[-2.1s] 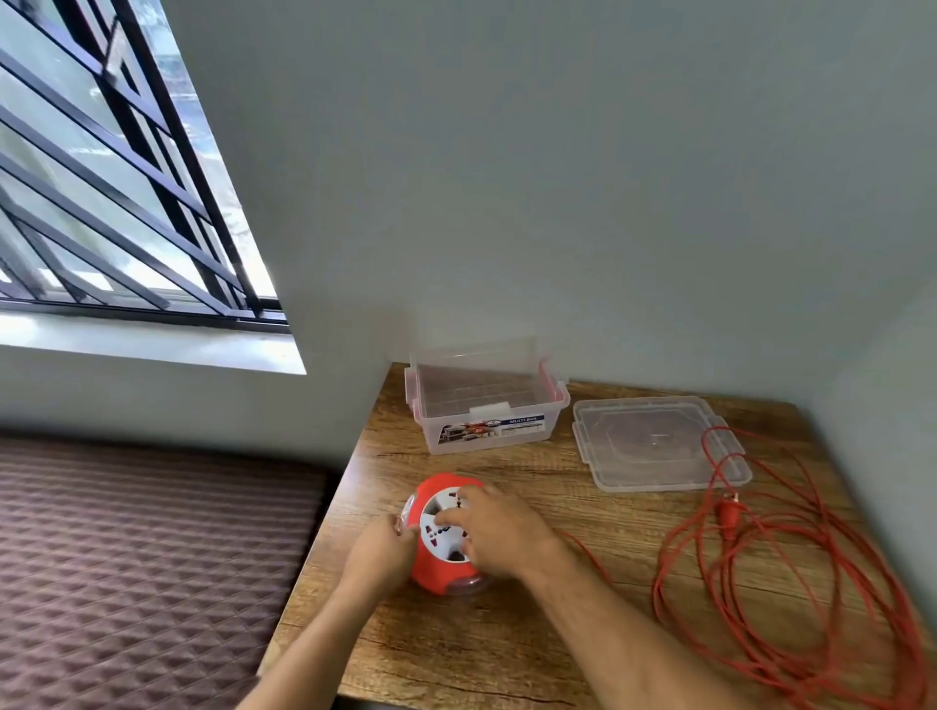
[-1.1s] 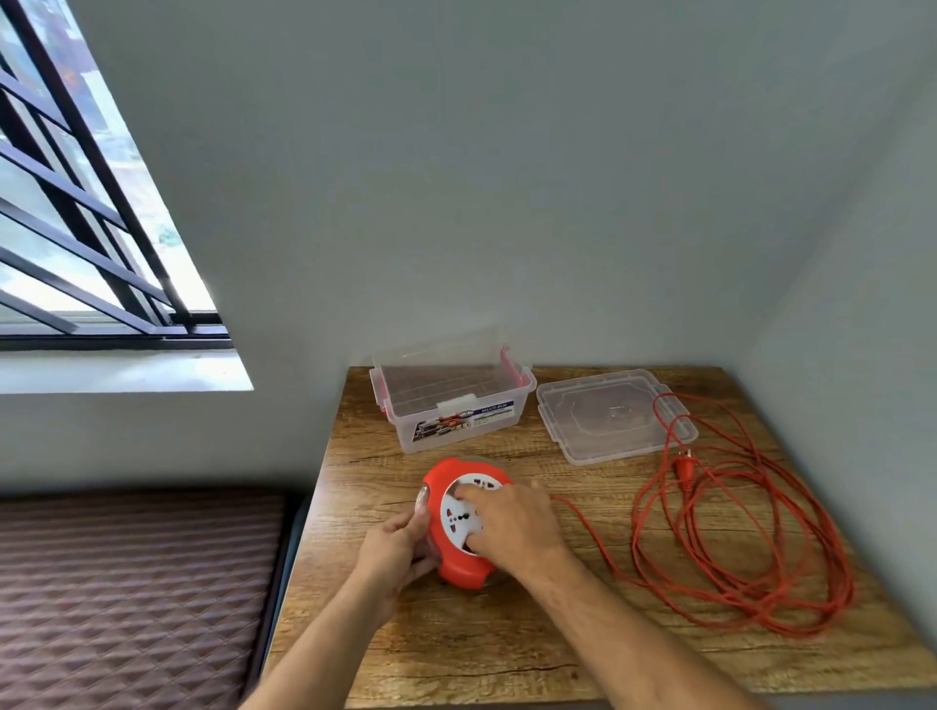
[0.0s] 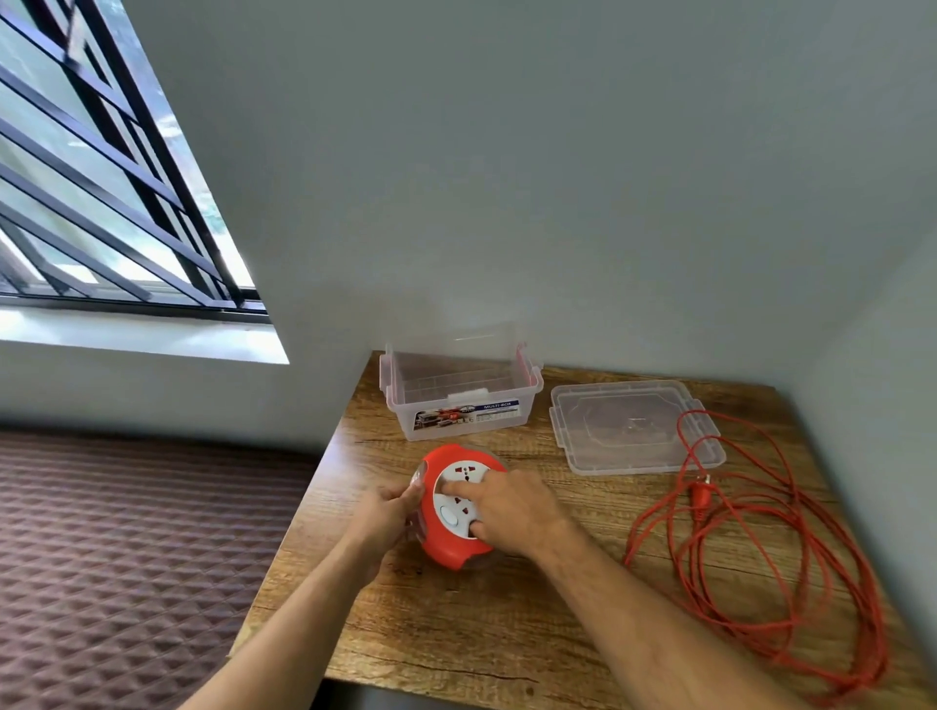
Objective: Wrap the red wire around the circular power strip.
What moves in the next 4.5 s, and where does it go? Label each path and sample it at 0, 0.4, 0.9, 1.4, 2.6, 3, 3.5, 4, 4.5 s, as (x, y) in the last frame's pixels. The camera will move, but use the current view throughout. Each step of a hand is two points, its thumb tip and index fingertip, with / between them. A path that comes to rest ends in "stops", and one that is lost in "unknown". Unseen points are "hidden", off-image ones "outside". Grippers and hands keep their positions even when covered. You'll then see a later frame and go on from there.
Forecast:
red wire with plug: (761, 559) (747, 567) (747, 567) (746, 567) (748, 563) (748, 559) (742, 568) (740, 572) (750, 557)
left hand: (422, 477)/(438, 498) (435, 482)/(445, 491) (426, 484)/(436, 501) (433, 482)/(442, 494) (429, 474)/(434, 493) (429, 473)/(435, 491) (433, 470)/(442, 486) (437, 463)/(445, 474) (442, 462)/(448, 477)
right hand: (464, 517)/(435, 473) (451, 495)/(479, 451) (491, 532)/(450, 493) (458, 525)/(456, 469) (488, 543)/(449, 533) (498, 540)/(454, 535) (462, 528)/(446, 477) (484, 481)/(489, 456) (510, 537)/(453, 526)

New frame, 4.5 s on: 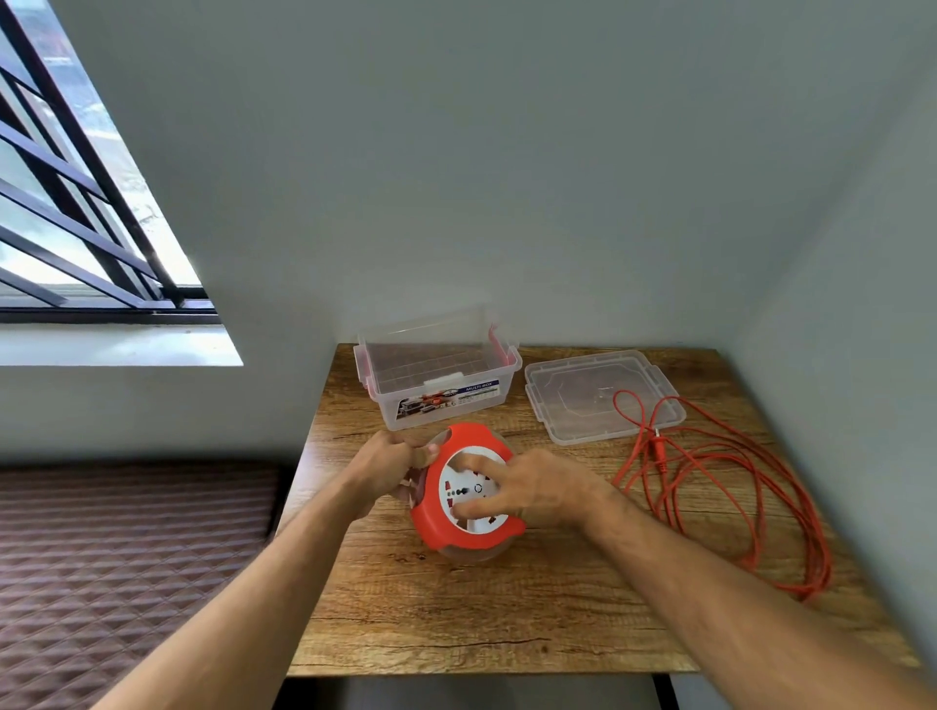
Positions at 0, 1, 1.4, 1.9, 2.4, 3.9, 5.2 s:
round red and white power strip reel: (467, 490) (472, 451) (468, 457) (462, 476) (459, 472) (476, 446) (483, 435)
red wire with plug: (728, 495) (721, 511) (724, 506) (726, 495) (725, 490) (704, 509) (704, 504)
left hand: (437, 445)/(444, 460) (428, 431)/(443, 439) (428, 427)/(441, 442) (431, 432)/(440, 453) (425, 426)/(433, 443) (439, 422)/(447, 428) (444, 414)/(455, 417)
right hand: (510, 509)/(457, 506) (482, 439)/(496, 425) (493, 489)/(462, 448) (508, 507)/(447, 494) (515, 496)/(455, 494) (471, 448)/(499, 417) (461, 435)/(496, 399)

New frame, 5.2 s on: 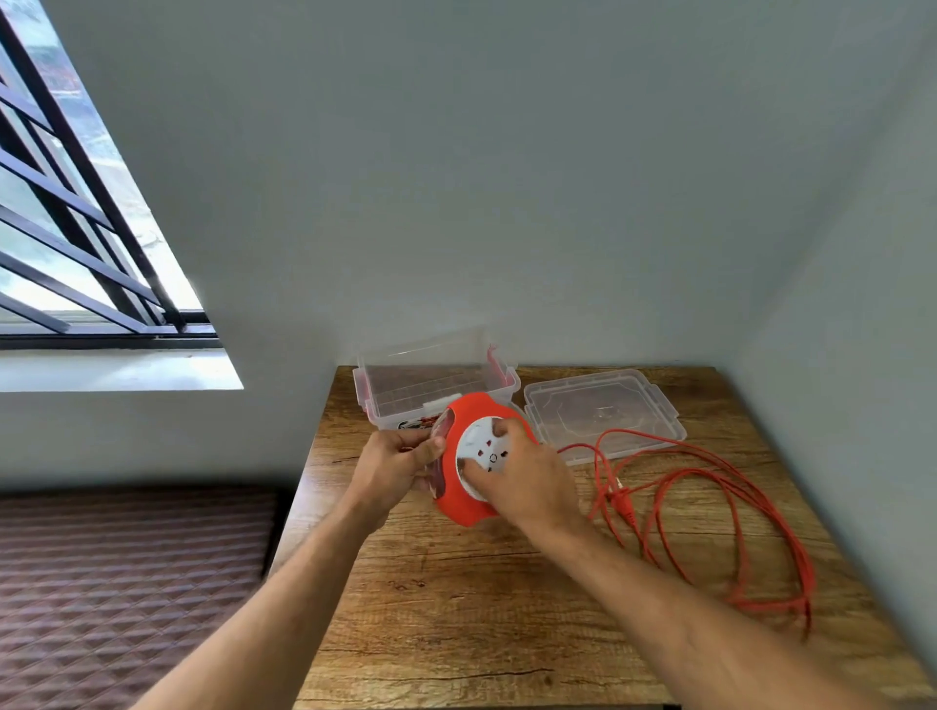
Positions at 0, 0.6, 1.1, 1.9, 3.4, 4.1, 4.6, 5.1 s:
round red and white power strip reel: (482, 458) (478, 459) (473, 498) (476, 477) (483, 477) (490, 468) (483, 502) (507, 442)
red wire with plug: (706, 527) (706, 531) (705, 516) (708, 527) (712, 526) (706, 537) (708, 508) (712, 533)
left hand: (443, 438)/(453, 440) (446, 449)/(452, 450) (443, 439)/(441, 472) (442, 445)/(457, 446) (456, 446)/(467, 453) (446, 460)/(463, 452) (454, 444)/(461, 463) (466, 443)/(485, 438)
right hand: (460, 458)/(495, 422) (482, 468)/(492, 462) (505, 506)/(452, 490) (466, 497)/(473, 440) (483, 501)/(473, 439) (506, 475)/(519, 450) (517, 524)/(462, 507) (487, 445)/(519, 409)

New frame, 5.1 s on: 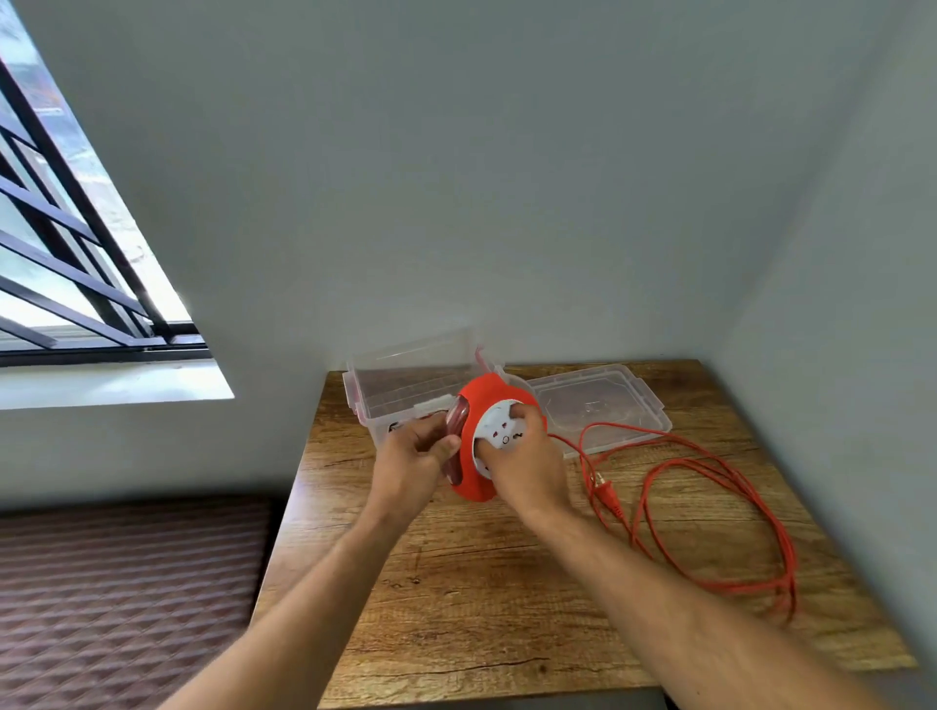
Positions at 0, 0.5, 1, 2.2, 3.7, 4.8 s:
round red and white power strip reel: (493, 436) (462, 451) (455, 513) (484, 441) (511, 442) (478, 490)
red wire with plug: (693, 515) (691, 514) (685, 482) (688, 500) (700, 510) (701, 506)
left hand: (454, 439)/(471, 433) (428, 419)/(431, 448) (441, 441)/(443, 468) (461, 424)/(462, 444) (484, 467)/(484, 435) (470, 432)/(468, 460)
right hand: (474, 440)/(505, 405) (483, 448)/(486, 423) (498, 510)/(437, 500) (478, 416)/(495, 434) (511, 420)/(511, 441) (485, 517)/(455, 477)

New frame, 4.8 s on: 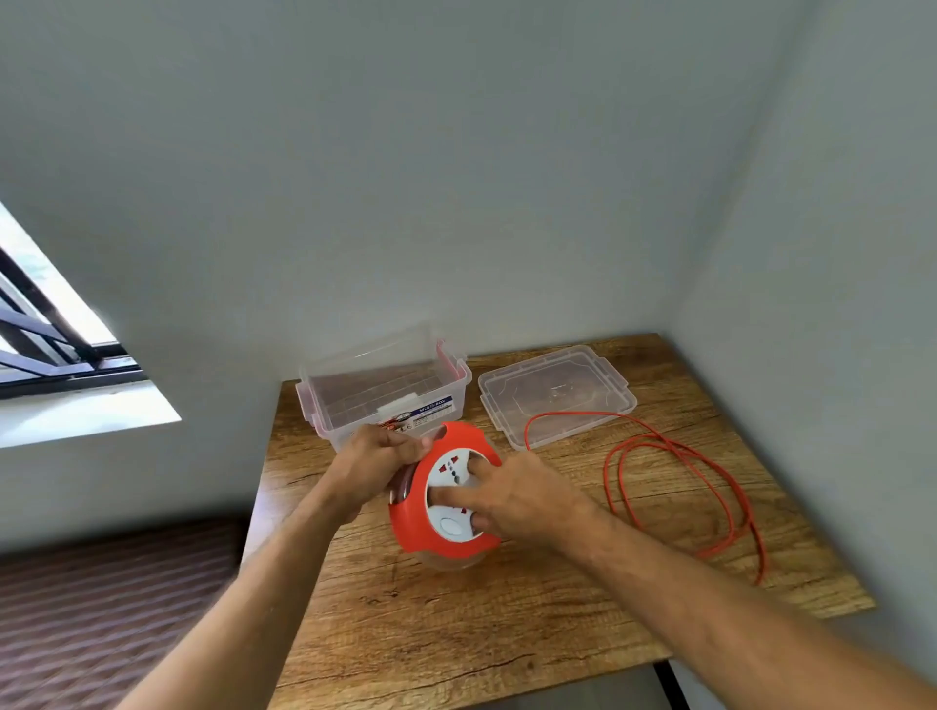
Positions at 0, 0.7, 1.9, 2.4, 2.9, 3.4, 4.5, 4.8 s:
round red and white power strip reel: (448, 495) (468, 472) (457, 515) (475, 467) (458, 468) (451, 510) (438, 479) (437, 526)
red wire with plug: (671, 486) (663, 498) (668, 483) (659, 501) (660, 503) (650, 505) (663, 498) (665, 491)
left hand: (434, 437)/(435, 465) (443, 490)/(447, 476) (430, 477)/(437, 482) (447, 489)/(449, 464) (419, 450)/(422, 450) (434, 448)/(435, 475) (402, 443)/(411, 456) (420, 454)/(431, 465)
right hand: (459, 520)/(424, 484) (450, 484)/(472, 430) (481, 529)/(434, 507) (465, 454)/(495, 439) (470, 462)/(471, 466) (472, 531)/(426, 506) (482, 496)/(448, 468) (472, 528)/(423, 517)

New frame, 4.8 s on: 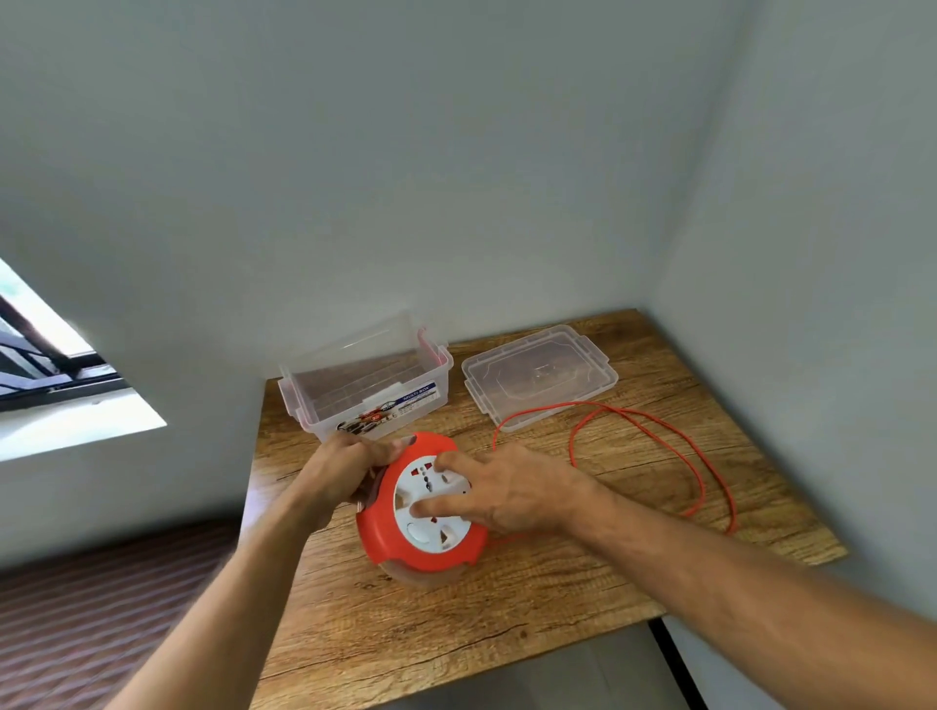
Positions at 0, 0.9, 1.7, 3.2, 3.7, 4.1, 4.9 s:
round red and white power strip reel: (423, 508) (400, 556) (424, 469) (429, 511) (429, 457) (436, 455) (423, 476)
red wire with plug: (641, 458) (636, 462) (646, 478) (645, 455) (617, 469) (615, 467) (633, 451)
left hand: (403, 439)/(415, 449) (406, 471)/(397, 495) (390, 434)/(402, 434) (403, 454)/(412, 466) (380, 454)/(391, 431) (402, 482)/(397, 450) (393, 444)/(402, 453)
right hand: (457, 507)/(409, 500) (456, 542)/(409, 569) (423, 495)/(404, 441) (465, 530)/(407, 524) (419, 482)/(420, 420) (426, 438)/(456, 427) (467, 492)/(419, 492)

